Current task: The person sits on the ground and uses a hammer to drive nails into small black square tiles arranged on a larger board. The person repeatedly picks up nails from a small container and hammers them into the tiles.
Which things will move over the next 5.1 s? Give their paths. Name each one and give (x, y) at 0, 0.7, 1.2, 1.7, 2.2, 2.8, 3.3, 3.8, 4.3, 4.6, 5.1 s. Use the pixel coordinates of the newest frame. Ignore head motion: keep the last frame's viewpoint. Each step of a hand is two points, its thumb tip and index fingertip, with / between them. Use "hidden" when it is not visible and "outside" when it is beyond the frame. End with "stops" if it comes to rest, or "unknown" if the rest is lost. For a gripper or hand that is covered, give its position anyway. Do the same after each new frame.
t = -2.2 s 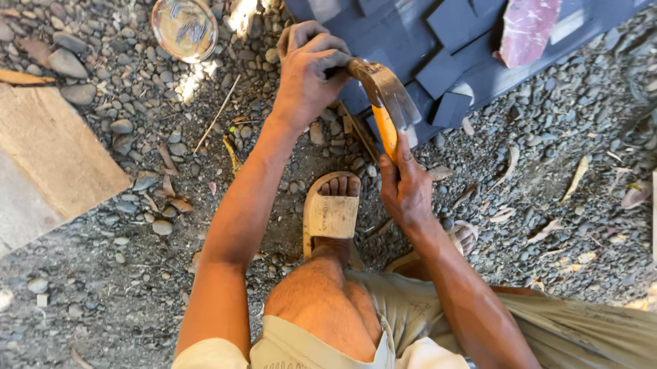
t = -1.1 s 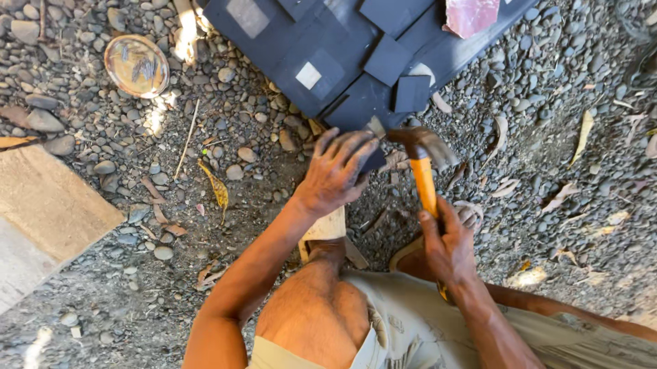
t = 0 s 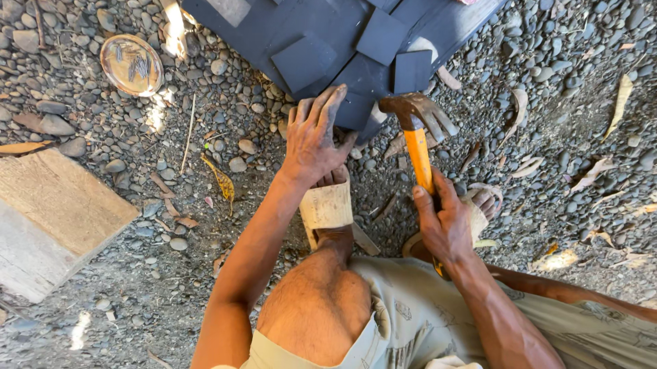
claw hammer with orange handle: (419, 156) (397, 162) (400, 160) (410, 162) (409, 163) (398, 164) (397, 159) (419, 158) (420, 151) (411, 158) (403, 157)
small black square tile: (352, 111) (352, 118) (346, 112) (350, 113) (352, 112) (351, 113) (349, 110) (338, 117) stops
left hand: (352, 138)/(341, 86) (354, 131)/(344, 86) (351, 130)/(339, 90) (360, 132)/(341, 91) (357, 130)/(340, 89) (360, 130)/(334, 86) (362, 128)/(335, 87) (330, 132)/(306, 106) (119, 80)/(109, 76) (131, 77)/(117, 74) (122, 74)/(110, 72)
right hand: (418, 193)/(434, 171) (401, 190)/(393, 181) (398, 187)/(391, 180) (408, 189)/(400, 180) (402, 188)/(396, 177) (398, 193)/(412, 165) (391, 187)/(405, 162) (410, 186)/(415, 166) (406, 183)/(409, 180) (399, 186)/(403, 183) (393, 189)/(397, 185)

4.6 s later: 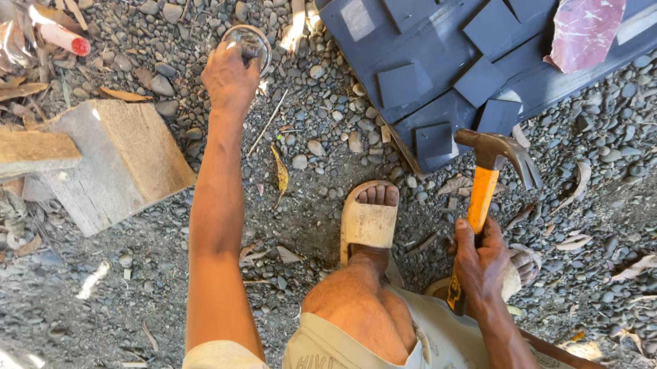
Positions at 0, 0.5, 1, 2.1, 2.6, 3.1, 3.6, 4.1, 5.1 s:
claw hammer with orange handle: (480, 199) (472, 196) (451, 193) (450, 179) (478, 197) (473, 199) (473, 200) (473, 200) (466, 213)
small black square tile: (433, 140) (433, 140) (433, 140) (433, 140) (484, 131) (462, 137) (458, 142) (455, 142) (444, 142)
left hand: (258, 60)/(249, 54) (254, 55)/(245, 51) (429, 84)/(433, 76) (475, 113)/(477, 108) (458, 136)/(461, 129) (447, 146)/(444, 139) stops
right hand: (461, 221)/(464, 221) (455, 222)/(457, 220) (439, 225)/(443, 223) (438, 215)/(444, 202) (460, 220)/(468, 216) (458, 222)/(466, 216) (458, 222)/(466, 216) (458, 222)/(468, 215) (453, 234)/(475, 221)

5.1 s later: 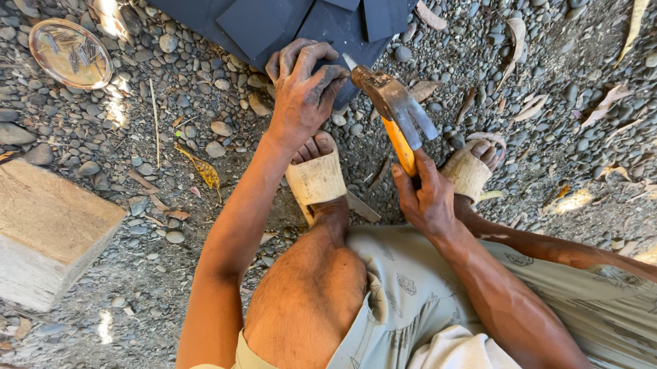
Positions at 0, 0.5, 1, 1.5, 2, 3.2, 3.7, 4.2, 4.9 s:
claw hammer with orange handle: (400, 141) (393, 143) (414, 139) (412, 139) (392, 131) (437, 123) (440, 124) (440, 126) (439, 131)
small black square tile: (337, 78) (337, 75) (341, 78) (342, 78) (339, 75) (326, 81) (303, 80) outside (158, 2)
left hand: (344, 80)/(342, 75) (342, 80)/(340, 74) (343, 79)/(341, 75) (343, 78)/(341, 74) (340, 79)/(340, 72) (316, 117)/(280, 83) (311, 107)/(279, 77) (183, 39)/(90, 4) (53, 87)/(43, 89)
right hand: (397, 169)/(412, 146) (395, 166)/(407, 138) (407, 169)/(421, 141) (403, 165)/(416, 138) (397, 163)/(406, 145) (419, 154)/(422, 134) (423, 150)/(423, 135) (420, 155)/(422, 138) (429, 149)/(424, 140)

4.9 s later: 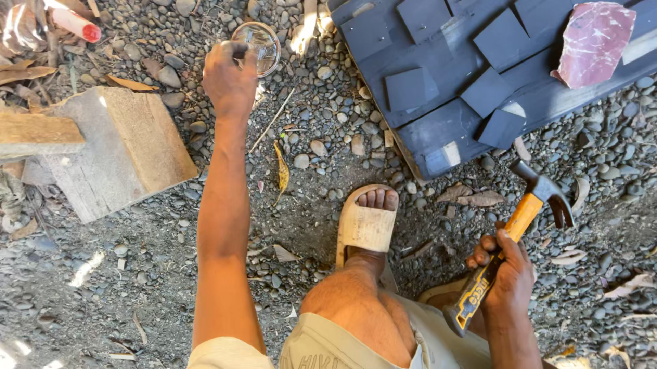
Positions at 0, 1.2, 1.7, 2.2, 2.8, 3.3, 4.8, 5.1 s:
claw hammer with orange handle: (518, 223) (517, 223) (526, 221) (520, 216) (481, 211) stops
small black square tile: (410, 89) (410, 89) (412, 98) (434, 139) (448, 139) stops
left hand: (252, 54)/(243, 52) (302, 85)/(301, 76) (414, 113)/(406, 107) (445, 155)/(437, 149) (443, 141)/(446, 136) (451, 147)/(456, 141) (458, 144)/(463, 137) (457, 143)/(463, 138)
right hand: (505, 233)/(500, 226) (498, 233)/(497, 223) (499, 235)/(504, 224) (489, 236)/(495, 230) (464, 235)/(475, 222) stops

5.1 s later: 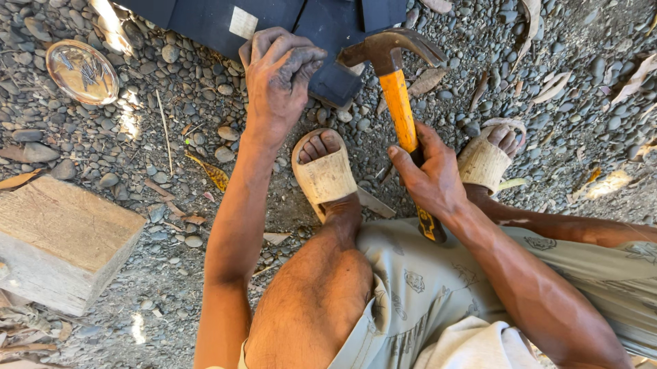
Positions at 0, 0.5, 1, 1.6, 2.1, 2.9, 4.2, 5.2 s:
claw hammer with orange handle: (399, 112) (400, 112) (400, 112) (399, 111) (392, 133) (397, 120) (405, 110) (399, 113)
small black square tile: (322, 56) (322, 56) (322, 56) (322, 56) (326, 64) (324, 55) (305, 58) (305, 58)
left hand: (323, 61)/(323, 53) (318, 61)/(318, 56) (321, 61)/(318, 54) (324, 65)/(320, 56) (324, 64)/(321, 58) (318, 62)/(316, 57) (146, 97)/(133, 92) (109, 107)/(96, 90)

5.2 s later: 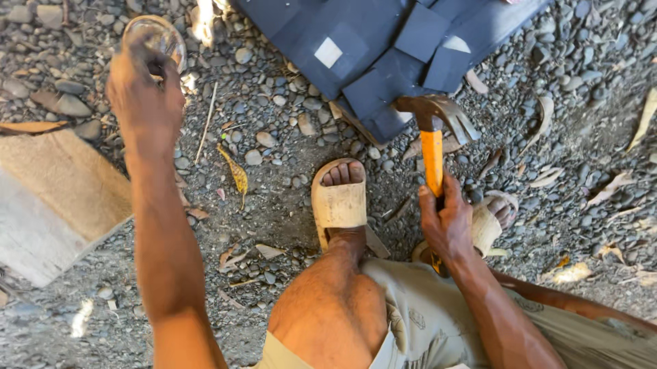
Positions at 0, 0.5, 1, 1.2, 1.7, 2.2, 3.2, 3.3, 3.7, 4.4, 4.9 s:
claw hammer with orange handle: (432, 161) (431, 158) (430, 157) (430, 157) (430, 156) (428, 156) (404, 159) (409, 165) (412, 168) (409, 157) (429, 158)
small black square tile: (369, 95) (369, 95) (369, 95) (369, 95) (369, 95) (369, 95) (371, 89) (369, 87) (368, 88) (373, 89) (350, 81)
left hand: (174, 70)/(172, 50) (355, 86)/(354, 78) (359, 83)/(356, 75) (359, 82)/(357, 74) (362, 84)/(360, 75) (362, 85)/(358, 77) (354, 95)/(353, 88) (354, 97)/(352, 91) (353, 97)/(350, 92) (357, 99)/(354, 92) (334, 83)/(329, 78)
right hand: (425, 189)/(440, 172) (423, 187)/(441, 168) (423, 185)/(443, 165) (423, 184)/(443, 164) (422, 184)/(441, 164) (421, 184)/(440, 164) (403, 188)/(421, 160) (402, 188)/(418, 166) (402, 189)/(419, 164) (402, 182)/(413, 160) (417, 189)/(440, 161)

